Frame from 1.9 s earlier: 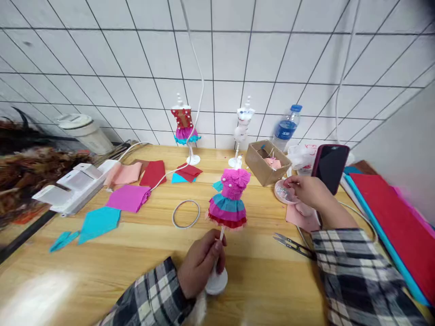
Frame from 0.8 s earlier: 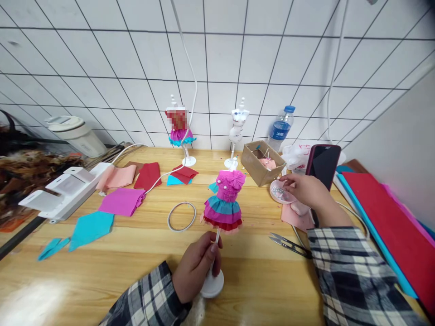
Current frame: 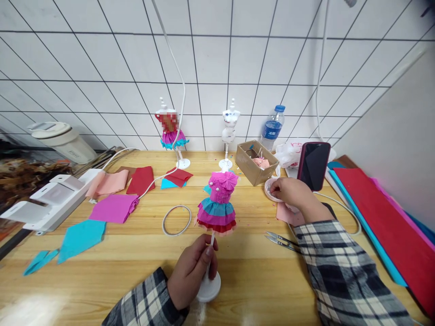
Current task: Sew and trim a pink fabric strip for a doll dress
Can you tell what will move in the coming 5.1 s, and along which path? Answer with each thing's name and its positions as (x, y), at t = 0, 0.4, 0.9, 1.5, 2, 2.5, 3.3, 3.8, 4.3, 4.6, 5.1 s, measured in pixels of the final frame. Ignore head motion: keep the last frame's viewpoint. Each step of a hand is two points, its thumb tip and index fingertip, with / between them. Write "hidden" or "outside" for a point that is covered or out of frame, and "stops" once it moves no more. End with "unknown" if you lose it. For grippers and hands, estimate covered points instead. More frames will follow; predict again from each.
mini mannequin with pink ruffled dress: (217, 211) (218, 211) (221, 215) (223, 217) (226, 219) (227, 218) (201, 203) (213, 211) stops
left hand: (214, 247)/(216, 253) (213, 247)/(217, 254) (216, 251)/(219, 258) (217, 258)/(220, 266) (219, 260)/(222, 269) (219, 261)/(222, 268) (205, 243)/(205, 243) (210, 244)/(213, 244) stops
right hand: (275, 192)/(273, 194) (277, 189)/(277, 190) (288, 209)/(281, 207) (240, 213)/(229, 207) (240, 213)/(228, 207) (240, 211)/(232, 205) (283, 180)/(280, 178) unknown

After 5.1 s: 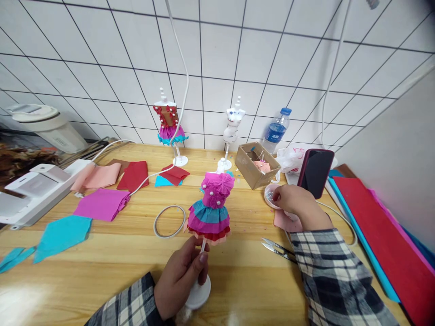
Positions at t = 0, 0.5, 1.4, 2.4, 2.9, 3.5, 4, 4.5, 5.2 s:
mini mannequin with pink ruffled dress: (210, 216) (211, 217) (211, 216) (210, 221) (213, 233) (214, 239) stops
left hand: (206, 252)/(208, 254) (207, 252)/(208, 253) (206, 252)/(206, 252) (208, 257)/(211, 258) (209, 271)/(214, 271) (211, 274)/(215, 276) (210, 272)/(215, 273) stops
right hand: (276, 203)/(276, 202) (279, 195)/(278, 194) (272, 190)/(271, 188) (252, 206)/(252, 205) (237, 220)/(237, 219) (240, 220)/(237, 220) (244, 220)/(238, 219) (240, 223)/(238, 214) (241, 219)/(238, 215)

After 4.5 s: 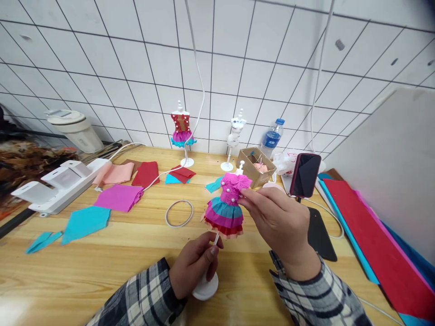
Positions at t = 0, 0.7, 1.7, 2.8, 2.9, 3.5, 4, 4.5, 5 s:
mini mannequin with pink ruffled dress: (225, 213) (226, 212) (210, 182) (214, 182) stops
thin white tape roll: (179, 214) (179, 214) (179, 214) (179, 214) (179, 214) (189, 212) (212, 240) (209, 232) (204, 232)
left hand: (217, 245)/(220, 250) (218, 246)/(220, 251) (210, 199)/(213, 204) (218, 196)/(216, 196) (218, 197)/(215, 193) (189, 224)/(186, 227) (209, 250)/(210, 253) (212, 248)/(216, 240) (208, 249)/(215, 241)
right hand: (244, 202)/(242, 194) (244, 199)/(242, 196) (229, 260)/(226, 260) (228, 244)/(223, 246) (228, 244)/(223, 246) (204, 245)/(200, 245) (224, 233)/(218, 229) (214, 242)/(215, 229) (212, 243)/(213, 230)

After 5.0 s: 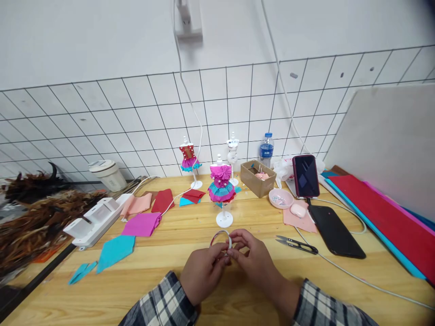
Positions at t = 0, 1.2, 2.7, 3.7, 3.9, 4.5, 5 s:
left hand: (226, 258)/(232, 250) (226, 258)/(231, 251) (224, 255)/(228, 246) (229, 256)/(237, 243) (228, 255)/(236, 241) (227, 255)/(234, 242) (227, 254)/(234, 253)
right hand: (229, 251)/(228, 239) (229, 251)/(230, 241) (230, 255)/(229, 248) (233, 251)/(229, 241) (231, 255)/(227, 244) (233, 258)/(227, 247) (233, 254)/(230, 253)

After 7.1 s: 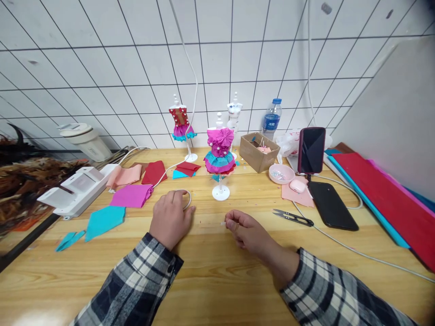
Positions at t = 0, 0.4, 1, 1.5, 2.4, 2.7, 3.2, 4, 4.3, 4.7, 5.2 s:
left hand: (196, 206)/(190, 199) (222, 230)/(221, 240) (219, 227)/(230, 223) (222, 232)/(229, 233) (218, 226)/(220, 232) (217, 226)/(220, 233) (217, 226)/(223, 231) (222, 230)/(226, 234) (224, 234)/(228, 239) (221, 227)/(227, 232) (224, 229)/(227, 233)
right hand: (223, 222)/(228, 225) (223, 227)/(227, 229) (230, 224)/(225, 221) (226, 227)/(223, 229) (222, 230)/(216, 227) (222, 230)/(216, 226) (224, 228)/(219, 226) (228, 232)/(224, 231) (230, 231)/(228, 233) (228, 226)/(226, 227) (232, 225)/(229, 226)

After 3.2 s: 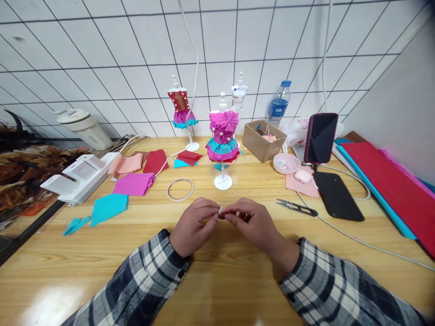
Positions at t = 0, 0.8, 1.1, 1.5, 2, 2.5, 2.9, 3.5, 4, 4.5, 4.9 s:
small piece of white tape: (221, 210) (223, 214) (227, 217) (225, 211) (228, 213) (227, 211) (237, 203) (225, 208) (223, 211) stops
left hand: (218, 214)/(224, 219) (224, 218)/(227, 222) (225, 221)/(229, 227) (223, 215)/(228, 220) (226, 217)/(229, 221) (225, 215)/(229, 215) (223, 213)/(224, 217) (224, 212)/(226, 214) (220, 215)/(227, 219) (223, 215)/(228, 221) (224, 215)/(229, 222)
right hand: (226, 216)/(221, 214) (229, 219)/(226, 219) (231, 219)/(229, 220) (230, 214)/(228, 215) (233, 214)/(230, 214) (230, 210)/(229, 212) (238, 203)/(238, 206) (230, 215)/(223, 212) (229, 217)/(223, 215) (229, 216)/(226, 215) (229, 214)/(227, 215)

